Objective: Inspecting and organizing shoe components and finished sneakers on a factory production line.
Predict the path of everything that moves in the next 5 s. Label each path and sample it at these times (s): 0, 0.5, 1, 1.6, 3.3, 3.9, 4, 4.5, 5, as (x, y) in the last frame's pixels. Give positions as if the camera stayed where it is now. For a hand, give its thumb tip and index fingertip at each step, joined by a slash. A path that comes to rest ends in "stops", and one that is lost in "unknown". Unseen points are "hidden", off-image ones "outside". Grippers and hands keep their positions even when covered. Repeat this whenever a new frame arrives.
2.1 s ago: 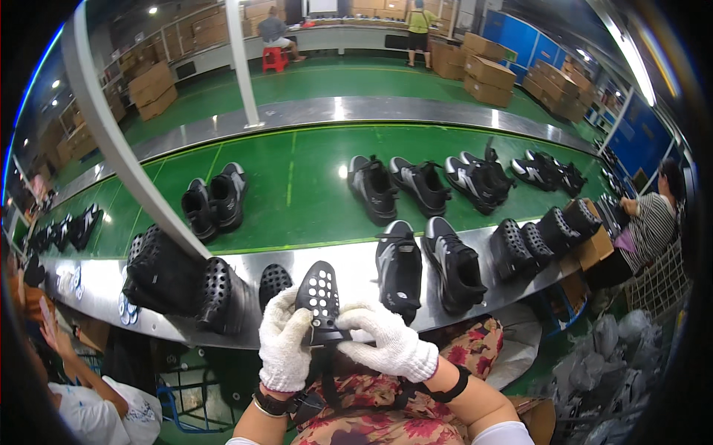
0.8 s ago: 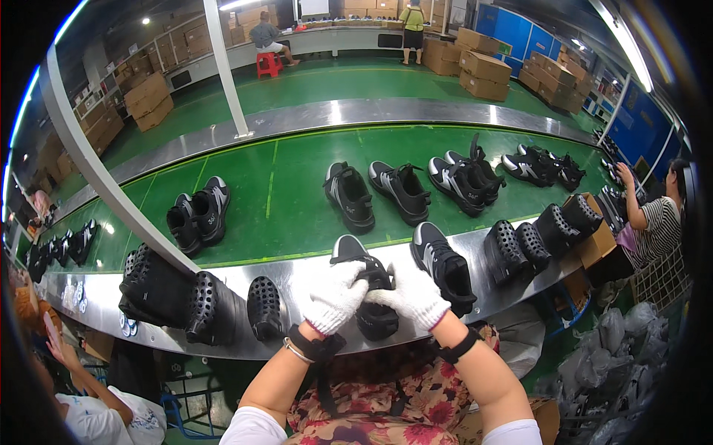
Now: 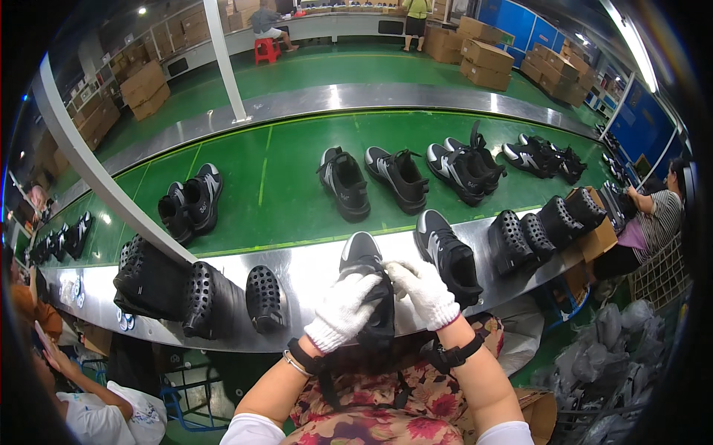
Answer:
black and silver sneaker: (368, 287) (371, 290) (372, 291) (409, 263) (208, 212) stops
black and silver sneaker: (449, 256) (449, 256) (449, 256) (451, 247) (241, 193) stops
black and silver sneaker: (344, 182) (344, 182) (344, 182) (344, 182) (343, 260) (370, 252) (369, 252) (374, 260) (363, 252)
black and silver sneaker: (397, 178) (397, 178) (397, 178) (397, 178) (405, 239) (425, 261) stops
black perforated shoe insert: (536, 234) (536, 234) (536, 234) (536, 234) (536, 234) (533, 235) (533, 236) (566, 220) (409, 286)
left hand: (374, 301)/(379, 277) (336, 304)/(331, 286) (349, 324)/(349, 305) (401, 289)/(381, 265) (334, 294)/(323, 273) (396, 308)/(397, 288) (396, 307)/(398, 287) (404, 306)/(399, 272) (419, 269)/(399, 248)
right hand: (388, 271)/(381, 267) (383, 277)/(376, 271) (393, 277)/(389, 267) (421, 310)/(433, 293) (370, 297)/(379, 284) (545, 260)/(539, 246) (545, 260)/(538, 246) (562, 257)/(565, 244) (421, 315)/(438, 284)

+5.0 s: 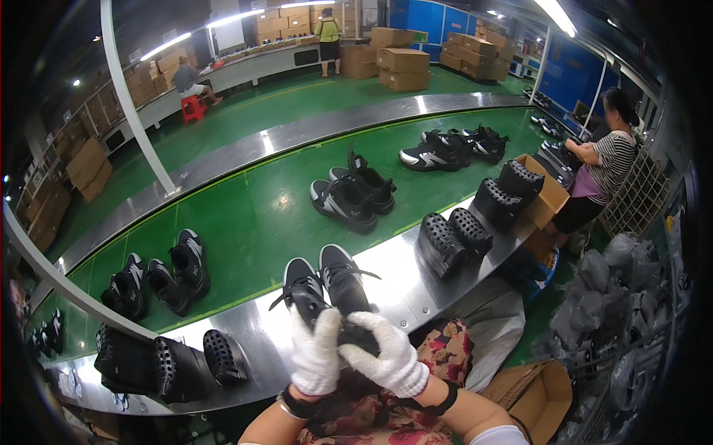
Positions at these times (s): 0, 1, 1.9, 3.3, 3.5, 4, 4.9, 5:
black and silver sneaker: (345, 287) (339, 283) (337, 315) (349, 292) (359, 277) stops
black perforated shoe insert: (330, 323) (352, 292) hidden hidden hidden hidden hidden hidden
black perforated shoe insert: (222, 356) (222, 356) (222, 356) (222, 356) (222, 356) (223, 346) (303, 340) (341, 330)
left hand: (330, 306)/(315, 289) (342, 292)/(344, 275) (325, 322)/(325, 305) (331, 345)/(326, 327) (242, 370)/(211, 355) (245, 375)/(223, 357) (301, 345)/(304, 334) (307, 349)/(305, 338)
right hand: (345, 347)/(355, 315) (347, 311)/(357, 283) (358, 298)/(355, 290) (372, 294)/(364, 279) (349, 278)/(343, 269) (243, 370)/(238, 353) (321, 365)/(322, 328) (358, 356)/(361, 322)

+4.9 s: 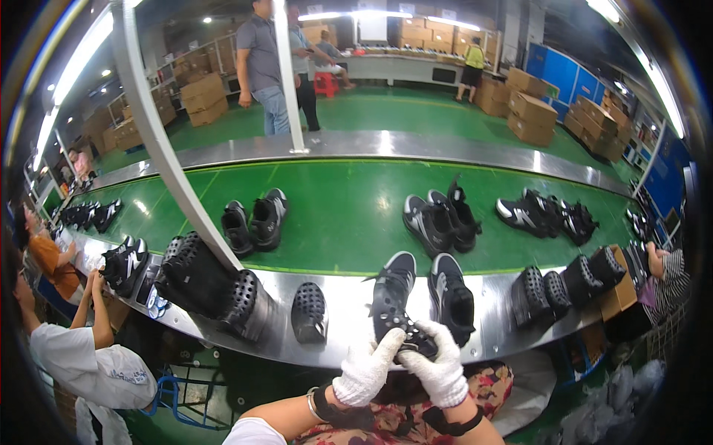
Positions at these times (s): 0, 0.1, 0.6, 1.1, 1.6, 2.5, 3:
black and silver sneaker: (392, 288) (392, 288) (404, 307) (408, 313) (407, 313) (412, 319) (412, 317)
black perforated shoe insert: (400, 328) (434, 333) (462, 349) (421, 318) hidden hidden hidden
left hand: (397, 333)/(400, 324) (397, 338)/(397, 328) (407, 311)/(411, 297) (420, 309)/(422, 301) (420, 325)/(421, 318) (389, 335)/(394, 315) (410, 334)/(400, 300)
right hand: (401, 357)/(417, 325) (436, 362)/(449, 334) (471, 358)/(478, 339) (407, 331)/(434, 308) (420, 328)/(428, 309) (429, 315)/(426, 306) (458, 347)/(468, 310)

